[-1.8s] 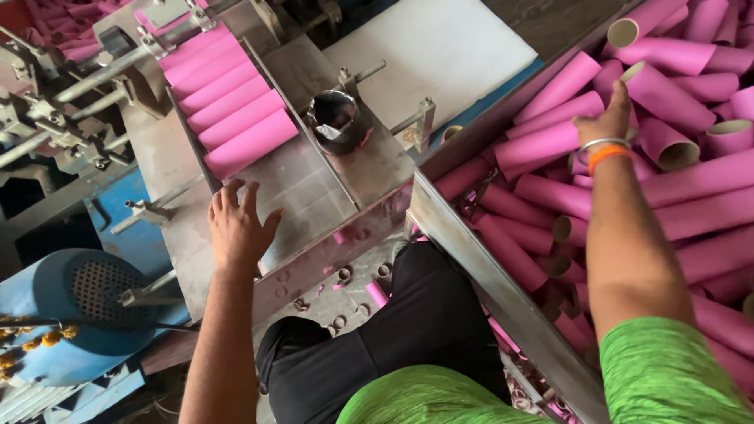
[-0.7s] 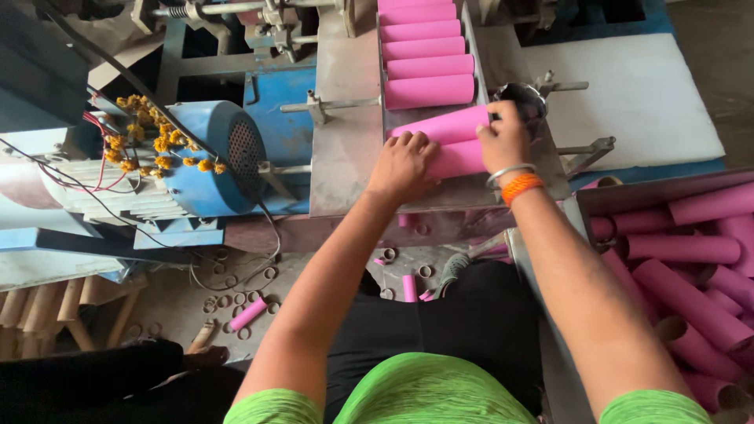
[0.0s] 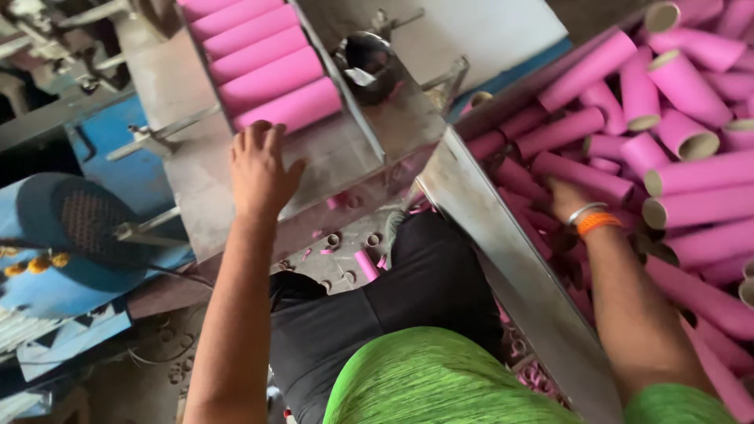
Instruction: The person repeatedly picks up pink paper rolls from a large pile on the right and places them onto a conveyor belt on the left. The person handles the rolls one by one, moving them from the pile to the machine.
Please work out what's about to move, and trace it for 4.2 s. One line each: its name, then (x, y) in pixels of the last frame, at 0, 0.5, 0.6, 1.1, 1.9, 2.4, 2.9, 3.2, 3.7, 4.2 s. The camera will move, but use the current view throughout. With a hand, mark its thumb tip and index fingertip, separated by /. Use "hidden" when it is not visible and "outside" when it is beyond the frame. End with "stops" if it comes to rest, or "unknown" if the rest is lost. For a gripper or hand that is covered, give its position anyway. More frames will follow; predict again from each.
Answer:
pair of pink paper rolls: (280, 94) (260, 60) stops
pair of pink paper rolls: hidden hidden hidden (554, 157) (310, 130) (293, 108) (276, 72) stops
pair of pink paper rolls: hidden hidden hidden hidden hidden hidden hidden hidden (590, 172) (331, 113)
left hand: (302, 165)/(282, 127) (303, 163)/(286, 131) (302, 164)/(286, 132) (298, 171)/(282, 140) (308, 174)/(291, 151) (310, 171)/(287, 125) (309, 166)/(291, 126) (311, 163)/(290, 123) (313, 163)/(285, 126) (326, 173)/(285, 124)
right hand: (540, 187)/(533, 173) (498, 198)/(497, 197) (498, 181)/(494, 174) (556, 129)/(553, 124) (338, 91)/(337, 77) (555, 167)/(561, 150) (580, 180)/(587, 173) (594, 166)/(611, 143) (601, 143)/(598, 131) (379, 70)/(378, 41)

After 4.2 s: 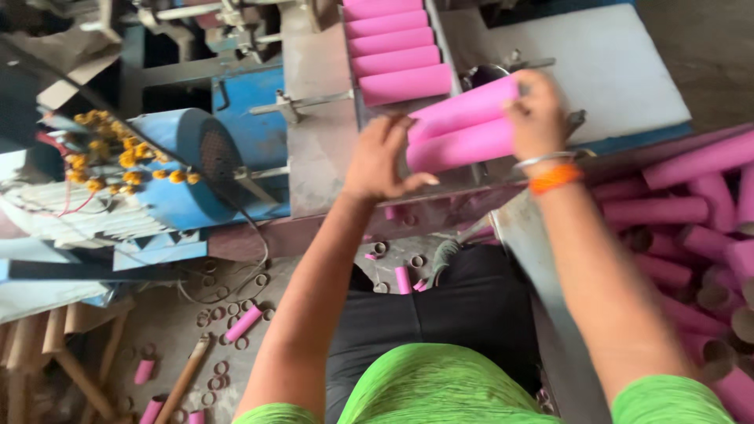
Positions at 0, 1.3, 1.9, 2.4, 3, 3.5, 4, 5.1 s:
pair of pink paper rolls: (464, 125) (449, 57) (449, 57) (449, 57) (449, 57) hidden hidden hidden
pink paper roll: hidden hidden (503, 122) (430, 151) (416, 91) stops
pink paper roll: hidden hidden hidden hidden hidden hidden (492, 137) (400, 83)
left hand: (430, 176)/(411, 122) (408, 163)/(409, 125) (428, 185)/(414, 119) (412, 177)/(411, 131) (409, 168)/(409, 121) (411, 170)/(408, 126) (436, 184)/(425, 114) (405, 157)/(403, 110)
right hand: (504, 102)/(515, 77) (563, 276)/(579, 250) (496, 130)/(565, 96) (609, 215)/(626, 202) (596, 305)/(596, 275) (663, 279)/(660, 271) (549, 147)/(536, 118) (685, 302)/(733, 299)

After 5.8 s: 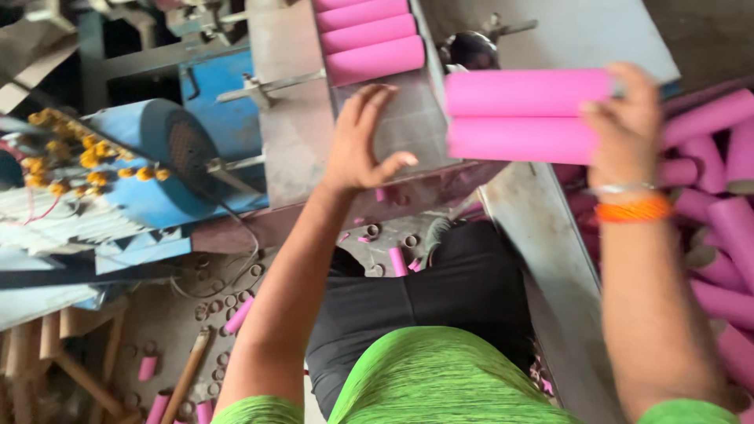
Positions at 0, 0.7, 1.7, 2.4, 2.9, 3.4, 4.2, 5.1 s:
pair of pink paper rolls: (530, 115) (394, 105) (377, 50) (377, 50) (377, 50) (377, 50) (377, 50) hidden
pink paper roll: hidden hidden hidden (653, 120) (404, 129) (390, 87) (376, 47) (376, 47)
pair of pink paper rolls: hidden hidden hidden hidden hidden hidden (656, 169) (388, 105)
left hand: (417, 160)/(389, 89) (380, 150)/(369, 106) (386, 145)/(383, 107) (431, 168)/(410, 103) (394, 156)/(387, 112) (393, 140)/(385, 89) (398, 137)/(383, 96) (363, 135)/(363, 118)
right hand: (588, 117)/(617, 81) (623, 150)/(636, 138) (575, 241)/(566, 223) (724, 78)/(713, 84) (576, 121)/(583, 106) (628, 231)/(670, 213) (699, 160)/(712, 155) (514, 100)/(519, 90)

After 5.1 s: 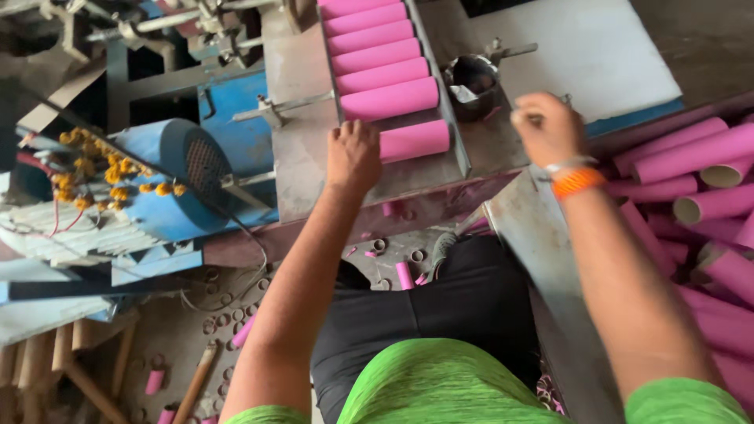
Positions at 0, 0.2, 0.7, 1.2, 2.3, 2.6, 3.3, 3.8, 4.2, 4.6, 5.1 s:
pair of pink paper rolls: (395, 121) (399, 114) (394, 64) (394, 64) (394, 64) (394, 64) (394, 64) (394, 64) (394, 64) hidden hidden
pair of pink paper rolls: hidden hidden hidden hidden (426, 125) (407, 127) (404, 100) (393, 65) stops
pair of pink paper rolls: hidden hidden hidden hidden hidden hidden hidden hidden hidden (616, 106) (406, 132)
left hand: (370, 150)/(370, 134) (371, 157)/(368, 120) (394, 156)/(389, 120) (397, 153)/(392, 121) (396, 171)/(392, 140) (410, 165)/(400, 100) (398, 140)/(385, 102) (401, 138)/(394, 108) (391, 131)/(380, 105) (414, 149)/(390, 103) (386, 168)/(383, 138)
right hand: (517, 118)/(521, 107) (634, 171)/(642, 160) (610, 253)/(608, 218) (611, 249)/(617, 241) (478, 105)/(479, 79) (446, 116)/(437, 98) (622, 277)/(628, 252) (571, 255)/(570, 249) (617, 254)/(619, 254) (657, 111)/(660, 90) (496, 104)/(501, 99)

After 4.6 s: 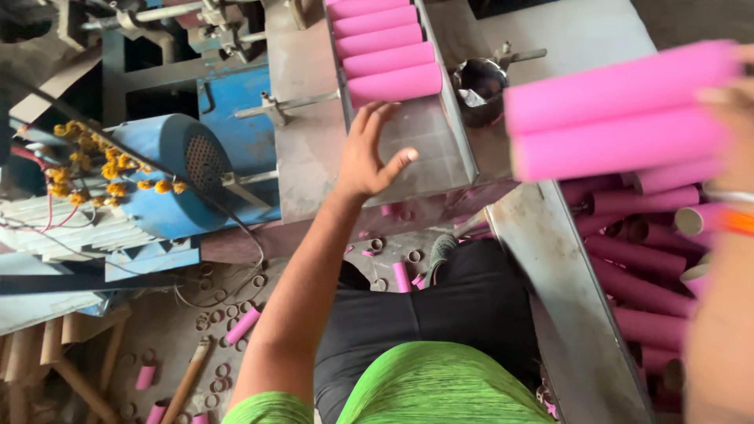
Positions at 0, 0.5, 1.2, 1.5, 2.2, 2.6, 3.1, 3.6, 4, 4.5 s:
pair of pink paper rolls: (620, 113) (408, 132) (399, 106) (389, 65) stops
pink paper roll: hidden hidden hidden hidden (655, 55) (488, 37) (451, 78) (404, 129) (405, 100) (390, 48)
left hand: (419, 152)/(395, 104) (388, 168)/(386, 138) (400, 157)/(400, 117) (402, 152)/(399, 118) (401, 149)/(385, 116) (399, 148)/(385, 115) (409, 147)/(387, 95) (402, 154)/(396, 109) (404, 146)/(400, 109) (405, 144)/(397, 114)
right hand: (662, 121)/(667, 99) (501, 108)/(506, 103) (576, 284)/(579, 265) (577, 260)/(582, 255) (715, 58)/(709, 55) (508, 18)/(506, 23) (496, 61)/(498, 62) (586, 205)/(590, 195) (636, 287)/(646, 270) (681, 279)/(681, 259)

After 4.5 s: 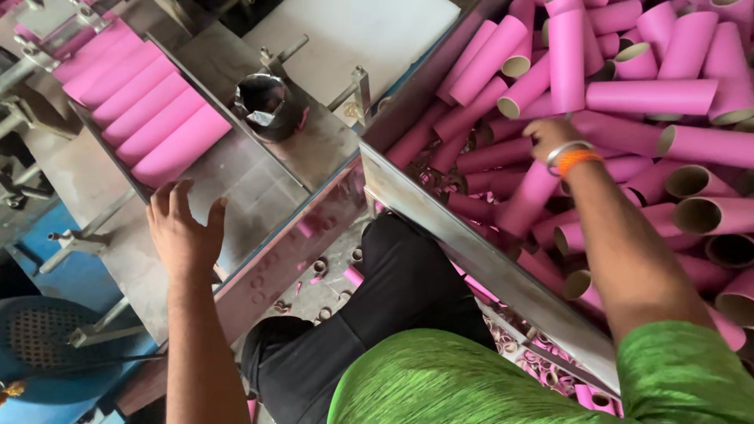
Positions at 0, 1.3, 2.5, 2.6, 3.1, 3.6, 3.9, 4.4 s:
pair of pink paper rolls: (530, 194) (227, 177) (161, 135) stops
pair of pink paper rolls: hidden hidden hidden hidden hidden hidden (455, 153) (441, 91)
left hand: (223, 200)/(191, 181) (218, 209)/(210, 193) (219, 213)/(189, 188) (218, 213)/(187, 188) (214, 213)/(186, 192) (208, 214)/(179, 196) stops
right hand: (540, 150)/(531, 133) (247, 139)/(245, 129) (510, 147)/(518, 130) (499, 156)/(494, 135) (430, 134)/(425, 123) (400, 134)/(402, 120) (409, 120)/(411, 115) (447, 48)/(436, 15)

